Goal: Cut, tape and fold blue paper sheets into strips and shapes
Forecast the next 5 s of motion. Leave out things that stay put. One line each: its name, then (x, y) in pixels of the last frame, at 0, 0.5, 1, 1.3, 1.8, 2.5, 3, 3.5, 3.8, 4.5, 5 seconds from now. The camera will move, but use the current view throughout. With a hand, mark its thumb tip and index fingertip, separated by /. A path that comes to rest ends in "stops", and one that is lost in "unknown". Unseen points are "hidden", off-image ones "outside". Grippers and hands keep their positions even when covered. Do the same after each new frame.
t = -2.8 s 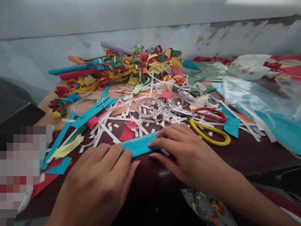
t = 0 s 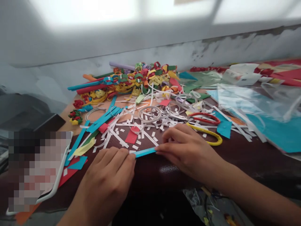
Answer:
folded blue paper strip: (145, 152) (118, 152) (119, 156) (126, 134) (124, 134) (129, 136) (134, 138) (139, 135) (140, 134) (141, 135) (137, 136)
left hand: (133, 161)/(137, 159) (119, 142)/(127, 136) (125, 150)/(123, 146) (122, 142)/(118, 142) unknown
right hand: (158, 148)/(156, 151) (142, 154)/(120, 121) (140, 145)/(139, 141) (138, 131)/(141, 127) (137, 135)/(140, 134) (137, 131)/(143, 130) (138, 136)/(141, 135) (141, 145)/(127, 115) (139, 140)/(139, 133) (139, 134)/(140, 132) (136, 138)/(147, 144)

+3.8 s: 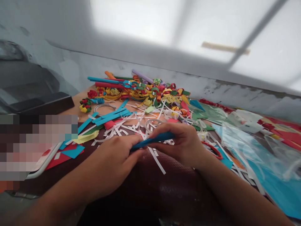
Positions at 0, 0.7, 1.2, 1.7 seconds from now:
folded blue paper strip: (149, 141) (149, 143) (147, 143) (154, 128)
left hand: (148, 147)/(150, 149) (152, 146)/(144, 165) (153, 145)/(148, 164) (146, 135)/(135, 157)
right hand: (147, 147)/(150, 140) (149, 141)/(149, 139) (148, 143)/(153, 154) (169, 115)/(166, 134)

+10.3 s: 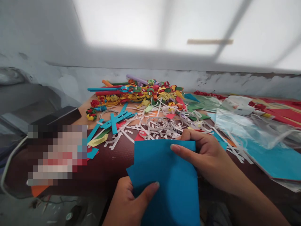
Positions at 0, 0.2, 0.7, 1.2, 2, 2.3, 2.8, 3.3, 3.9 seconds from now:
blue paper sheet: (166, 183) (167, 184) (162, 188) (162, 192) (164, 198) (163, 197) (161, 186) (162, 187) (163, 197)
left hand: (161, 180)/(154, 176) (145, 170)/(149, 173) (152, 168)/(149, 166) (155, 165)/(157, 163) (152, 162)/(159, 163) (151, 163)/(157, 164) (144, 160)/(146, 155) (141, 159)/(145, 154) (155, 144)/(148, 154)
right hand: (170, 145)/(186, 153) (170, 148)/(182, 152) (161, 156)/(173, 159) (160, 160)/(174, 159) (159, 164)/(172, 162) (159, 165)/(173, 162) (163, 162)/(161, 150) (166, 154)/(163, 154) (162, 165)/(167, 178)

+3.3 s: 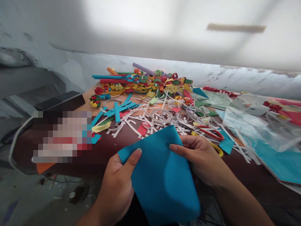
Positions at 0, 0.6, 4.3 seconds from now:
blue paper sheet: (162, 176) (164, 186) (120, 93)
scissors with red and yellow handles: (202, 134) (202, 134) (192, 174)
left hand: (143, 147)/(147, 144) (159, 133)/(150, 143) (126, 111)/(125, 106)
right hand: (170, 145)/(166, 145) (164, 155)/(168, 168) (232, 193)/(187, 210)

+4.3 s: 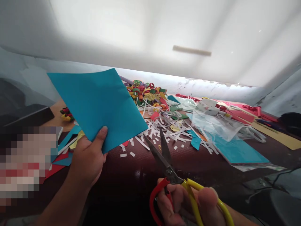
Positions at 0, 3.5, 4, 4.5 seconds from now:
blue paper sheet: (99, 107) hidden hidden (123, 151)
scissors with red and yellow handles: (173, 177) (186, 134) (198, 157) (198, 151)
right hand: (201, 186)/(171, 214) (208, 125)/(177, 158) (242, 173)/(180, 181) (199, 165)/(177, 173)

